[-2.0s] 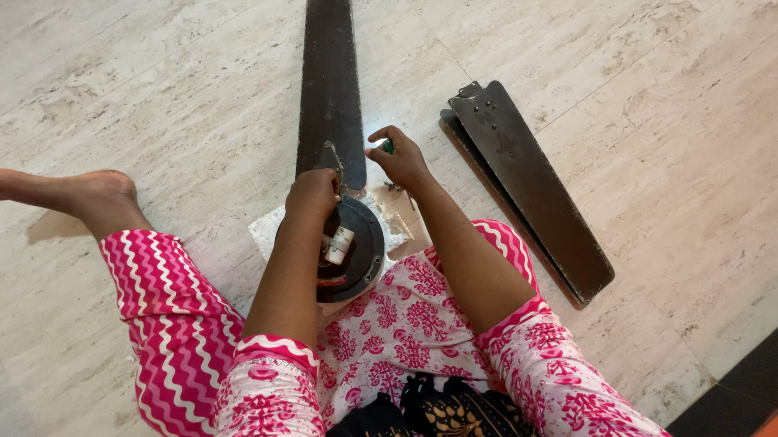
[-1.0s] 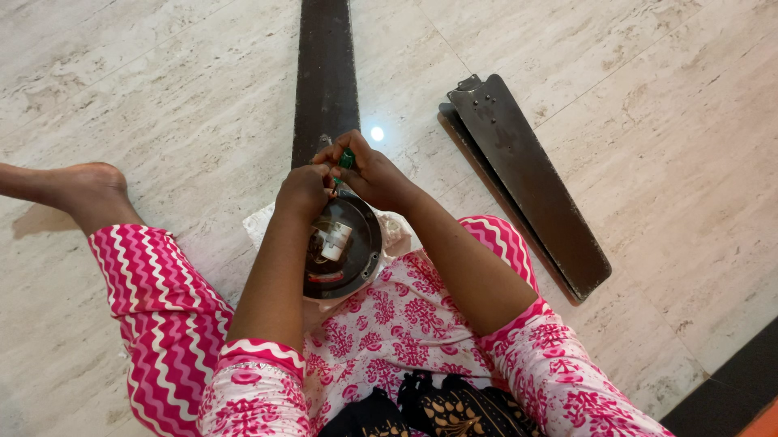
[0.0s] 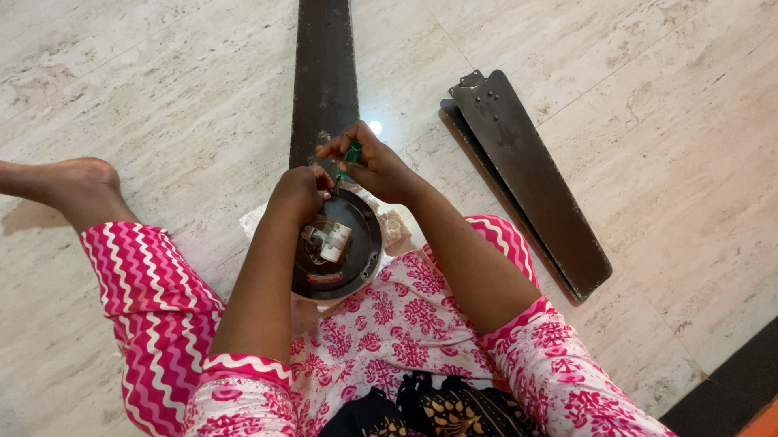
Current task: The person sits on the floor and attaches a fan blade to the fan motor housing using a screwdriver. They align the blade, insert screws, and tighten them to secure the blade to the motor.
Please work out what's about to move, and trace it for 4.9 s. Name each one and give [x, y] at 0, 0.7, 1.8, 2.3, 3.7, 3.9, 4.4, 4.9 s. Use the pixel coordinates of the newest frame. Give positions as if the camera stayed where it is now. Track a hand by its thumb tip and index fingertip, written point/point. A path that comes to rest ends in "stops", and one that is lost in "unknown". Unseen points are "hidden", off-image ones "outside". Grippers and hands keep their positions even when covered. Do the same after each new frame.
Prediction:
green-handled screwdriver: [350, 158] [326, 174] hidden [323, 172] [325, 172] [323, 173] [318, 181] [323, 175]
right hand: [343, 166]/[346, 149] [319, 182]/[333, 169] [320, 183]/[312, 178] [318, 186]/[305, 153] [318, 183]/[335, 163] [318, 190]/[312, 150] [325, 186]/[304, 164] [330, 182]/[315, 162]

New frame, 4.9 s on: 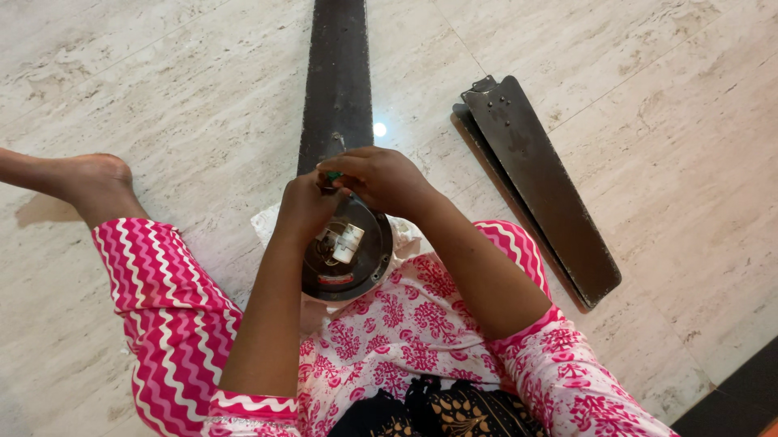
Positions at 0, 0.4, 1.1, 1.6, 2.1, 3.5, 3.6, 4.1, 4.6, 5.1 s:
green-handled screwdriver: [331, 178] [331, 177] [325, 174] [324, 180] [326, 176] [331, 174] [331, 172] [330, 162] [334, 164] [339, 162]
left hand: [345, 191]/[339, 186] [338, 185]/[340, 182] [337, 189]/[335, 186] [334, 192]/[335, 183] [339, 193]/[335, 186] [305, 159]/[299, 159] [305, 158]/[299, 158] [306, 155]/[301, 156] [307, 155]/[302, 158] [325, 169]/[328, 152]
right hand: [338, 185]/[323, 164] [331, 191]/[318, 155] [324, 189]/[341, 169] [318, 191]/[326, 168] [327, 184]/[325, 164] [325, 186]/[312, 163] [326, 185]/[315, 164] [313, 174]/[331, 154] [314, 168]/[342, 156] [318, 168]/[345, 152]

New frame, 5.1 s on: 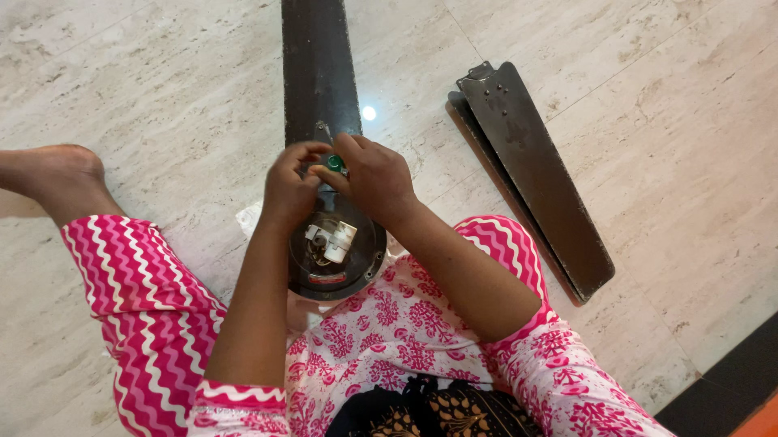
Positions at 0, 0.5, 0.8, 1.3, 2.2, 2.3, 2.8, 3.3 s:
green-handled screwdriver: [336, 164] [321, 193] hidden hidden hidden hidden hidden hidden
round black fan motor housing: [334, 243] [334, 243] [331, 263] [330, 264] [326, 259] stops
left hand: [317, 170]/[320, 152] [339, 187]/[333, 178] [321, 212]/[321, 200] [297, 240]/[303, 208] [297, 232]/[305, 203] stops
right hand: [313, 171]/[341, 153] [337, 194]/[316, 178] [324, 221]/[328, 208] [322, 222]/[321, 210] [336, 198]/[343, 192] [336, 208]/[343, 203] [338, 200]/[337, 184] [334, 197]/[333, 184]

